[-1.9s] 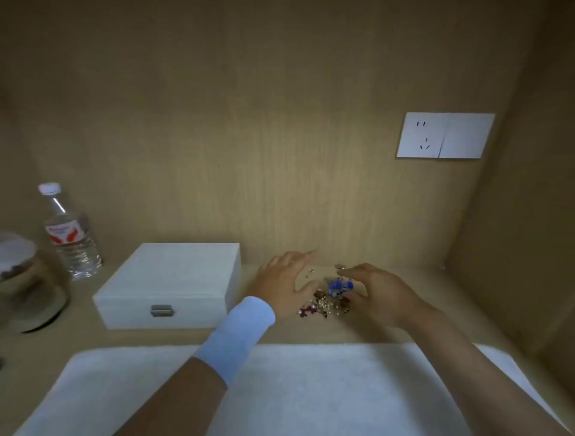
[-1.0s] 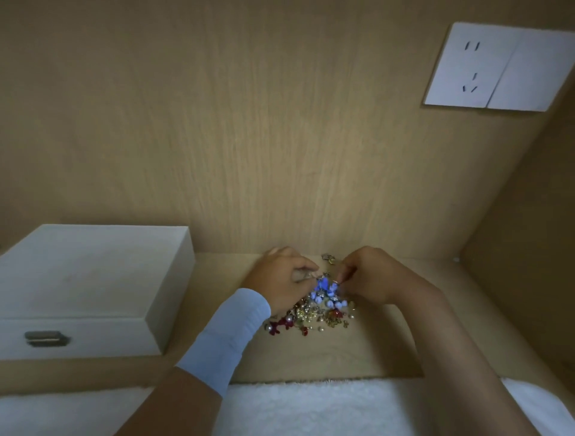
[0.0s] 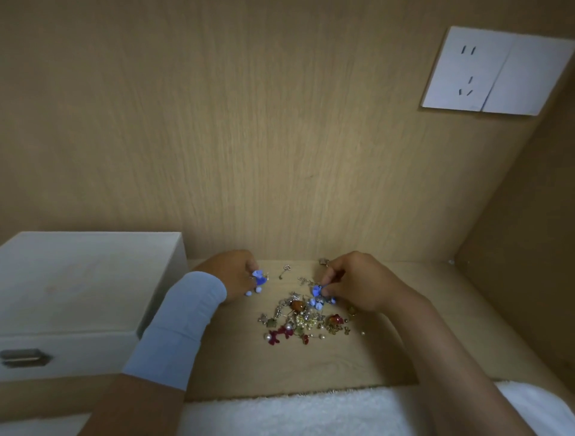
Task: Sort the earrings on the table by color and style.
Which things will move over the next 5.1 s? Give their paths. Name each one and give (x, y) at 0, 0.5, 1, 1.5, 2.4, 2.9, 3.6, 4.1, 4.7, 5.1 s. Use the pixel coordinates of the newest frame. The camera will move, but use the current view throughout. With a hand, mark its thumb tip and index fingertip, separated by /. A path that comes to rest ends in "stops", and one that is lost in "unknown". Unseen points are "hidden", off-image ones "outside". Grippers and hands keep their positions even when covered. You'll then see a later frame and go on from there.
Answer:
white jewelry box: (83, 301) (83, 301) (66, 298) (58, 295) stops
blue flower earring: (257, 282) (248, 286) (248, 286) (248, 286) (213, 273) (208, 270) (205, 269) stops
blue flower earring: (319, 297) (313, 267) (236, 258) (247, 256) (227, 268) (226, 266) (218, 268) stops
small pearl stud earring: hidden hidden hidden hidden hidden hidden hidden hidden (303, 280) (293, 262)
left hand: (253, 275)/(260, 278) (241, 262)/(256, 263) (173, 273)/(201, 240) (223, 264)/(235, 258) (208, 271)/(218, 270) (202, 269)/(215, 265) (220, 265)/(218, 258) (291, 270)/(288, 260) (271, 266)/(284, 269) (287, 263)/(292, 249)
right hand: (321, 293)/(323, 292) (311, 260)/(315, 255) (241, 257)/(237, 248) (250, 254)/(247, 244) (242, 274)/(233, 276) (238, 267)/(231, 263) (268, 253)/(255, 242) (312, 265)/(299, 258) (305, 275)/(301, 270) (299, 256)/(298, 261)

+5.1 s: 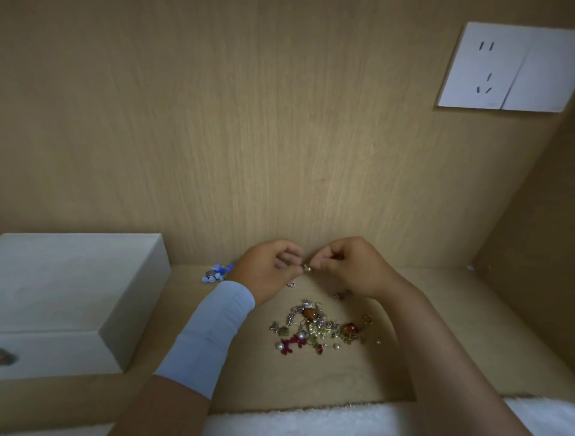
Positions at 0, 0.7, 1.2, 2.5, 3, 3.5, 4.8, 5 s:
orange rose earring: (310, 314) (310, 314) (310, 314) (310, 317) (311, 298) (315, 298) (325, 275) (325, 277)
red rose earring: (350, 330) (350, 330) (350, 330) (350, 330) (350, 330) (350, 330) (348, 308) (336, 284)
small pearl stud earring: (306, 268) (287, 262) (282, 265) (280, 275) stops
left hand: (300, 269)/(305, 255) (287, 258)/(279, 258) (281, 263)/(275, 263) (276, 260)/(287, 258) (304, 299)/(312, 287) (311, 304)/(310, 290) (328, 263)/(327, 273) (325, 272)/(330, 268)
right hand: (312, 263)/(311, 267) (305, 266)/(302, 272) (300, 299)/(294, 298) (297, 311)/(306, 305) (306, 297)/(312, 300) (308, 293)/(304, 292) (352, 316)/(346, 307) (344, 298)/(334, 283)

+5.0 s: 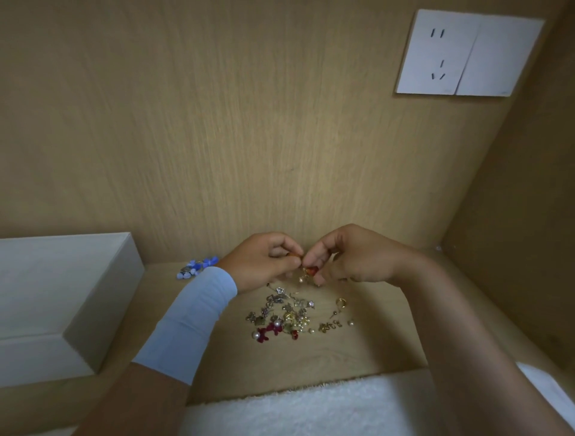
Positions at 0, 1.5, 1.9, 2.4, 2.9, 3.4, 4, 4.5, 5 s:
orange rose earring: (299, 265) (269, 226) (279, 235) (286, 243) (298, 261) (298, 261) hidden hidden hidden
red rose earring: (310, 271) hidden hidden (298, 241) (310, 259) (310, 261) (316, 261) stops
gold hoop earring: hidden hidden hidden (319, 298) (319, 298) (319, 298) (319, 298) (272, 292) (219, 286)
gold hoop earring: (341, 303) (341, 303) (341, 303) (341, 303) (341, 303) (341, 303) (341, 303) (337, 302) (264, 262)
left hand: (298, 260)/(303, 256) (269, 232)/(275, 234) (279, 240)/(281, 248) (284, 241)/(290, 245) (299, 260)/(301, 256) (297, 263)/(301, 252) (325, 283)/(320, 283) (329, 294)/(325, 290) (216, 283)/(221, 282)
right hand: (317, 283)/(307, 270) (325, 257)/(301, 256) (322, 276)/(307, 279) (301, 245)/(298, 241) (311, 266)/(308, 258) (314, 267)/(313, 257) (334, 297)/(339, 286) (336, 307)/(339, 296) (265, 265)/(266, 260)

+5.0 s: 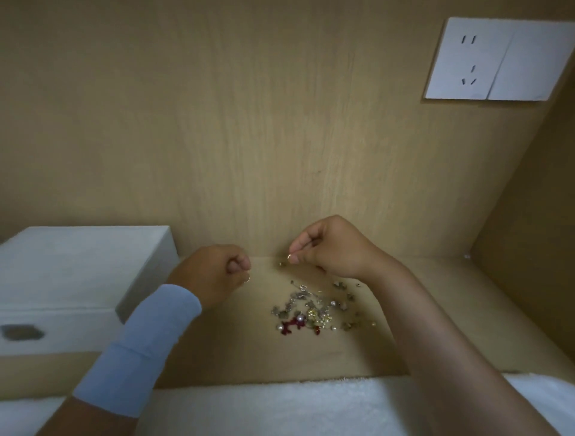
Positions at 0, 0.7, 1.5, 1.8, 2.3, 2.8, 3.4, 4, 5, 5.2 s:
red bow pearl earring: (285, 328) (285, 328) (285, 328) (288, 327) (293, 326) (281, 289) (278, 281) (275, 282) (287, 282) (287, 282)
red bow pearl earring: (298, 322) (298, 322) (298, 322) (298, 322) (302, 305) (318, 258) (298, 277) (294, 283) hidden hidden
gold hoop earring: (247, 279) (232, 293) hidden hidden (217, 287) stops
gold hoop earring: (290, 258) (242, 293) hidden hidden hidden hidden hidden hidden hidden hidden
left hand: (245, 276)/(249, 276) (227, 292)/(236, 289) (241, 272)/(244, 274) (288, 334)/(286, 315) (296, 334)/(294, 324) (278, 284)/(284, 278) (283, 272)/(283, 281) (275, 267)/(278, 270) (311, 288)/(314, 283) (315, 291)/(315, 287)
right hand: (291, 261)/(292, 256) (242, 285)/(238, 288) (282, 269)/(271, 267) (304, 324)/(294, 312) (301, 306)/(299, 306) (319, 261)/(314, 258) (305, 278)/(294, 280) (294, 279)/(288, 277) (320, 305)/(319, 298) (319, 298)/(315, 297)

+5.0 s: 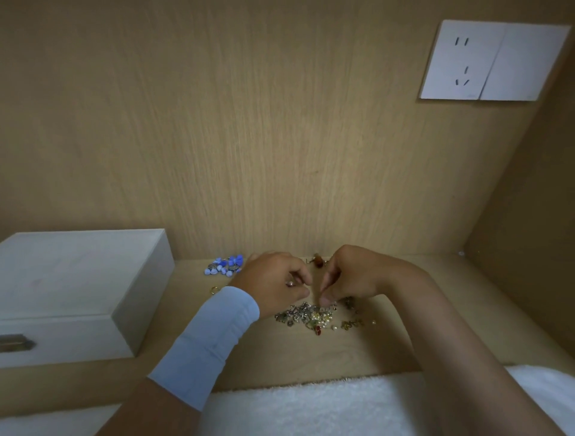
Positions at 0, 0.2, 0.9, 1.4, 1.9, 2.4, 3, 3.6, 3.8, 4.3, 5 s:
olive green earring: hidden hidden hidden hidden hidden hidden (288, 320) (287, 311) (274, 287) (247, 298) (214, 312)
olive green earring: hidden hidden hidden hidden hidden (305, 317) (298, 282) (292, 283) (287, 293) (263, 294) (229, 310)
small pearl stud earring: hidden (317, 299) (290, 245) (288, 258) (289, 261) stops
left hand: (310, 288)/(313, 283) (314, 291)/(314, 287) (282, 244)/(283, 241) (274, 274)/(275, 261) (286, 279)/(290, 277) (274, 302)/(282, 299) (287, 320)/(289, 318) (289, 307)/(288, 312) (272, 277)/(273, 284) (219, 310)/(217, 316) (208, 310)/(212, 301)
right hand: (320, 305)/(318, 298) (318, 299)/(315, 297) (291, 252)/(288, 242) (291, 259)/(281, 258) (305, 275)/(299, 277) (306, 322)/(304, 319) (298, 286)/(297, 284) (291, 277)/(295, 288) (287, 287)/(290, 296) (261, 292)/(260, 297) (231, 311)/(225, 306)

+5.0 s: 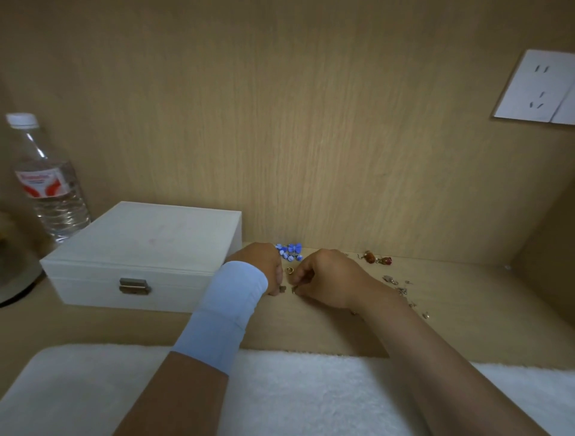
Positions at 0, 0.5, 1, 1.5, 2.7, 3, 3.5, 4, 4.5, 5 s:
small silver earring: (389, 280) (389, 280) (389, 280) (394, 277) (401, 259) (401, 260) (400, 259) (393, 266) (387, 280) (380, 276)
left hand: (276, 286)/(277, 279) (307, 259)/(315, 257) (384, 266)/(393, 265) (390, 273)/(390, 278) (403, 287)/(396, 288) (404, 288)/(399, 294) (418, 305)/(409, 303) (386, 273)/(384, 274) (375, 270)/(378, 262) (376, 270)/(378, 263)
right hand: (298, 289)/(291, 285) (358, 258)/(351, 250) (402, 278)/(396, 274) (405, 282)/(401, 280) (404, 261)/(401, 259) (406, 260)/(402, 259) (406, 260)/(401, 259) (398, 267)/(393, 266) (387, 269)/(382, 268) (384, 272)/(375, 269)

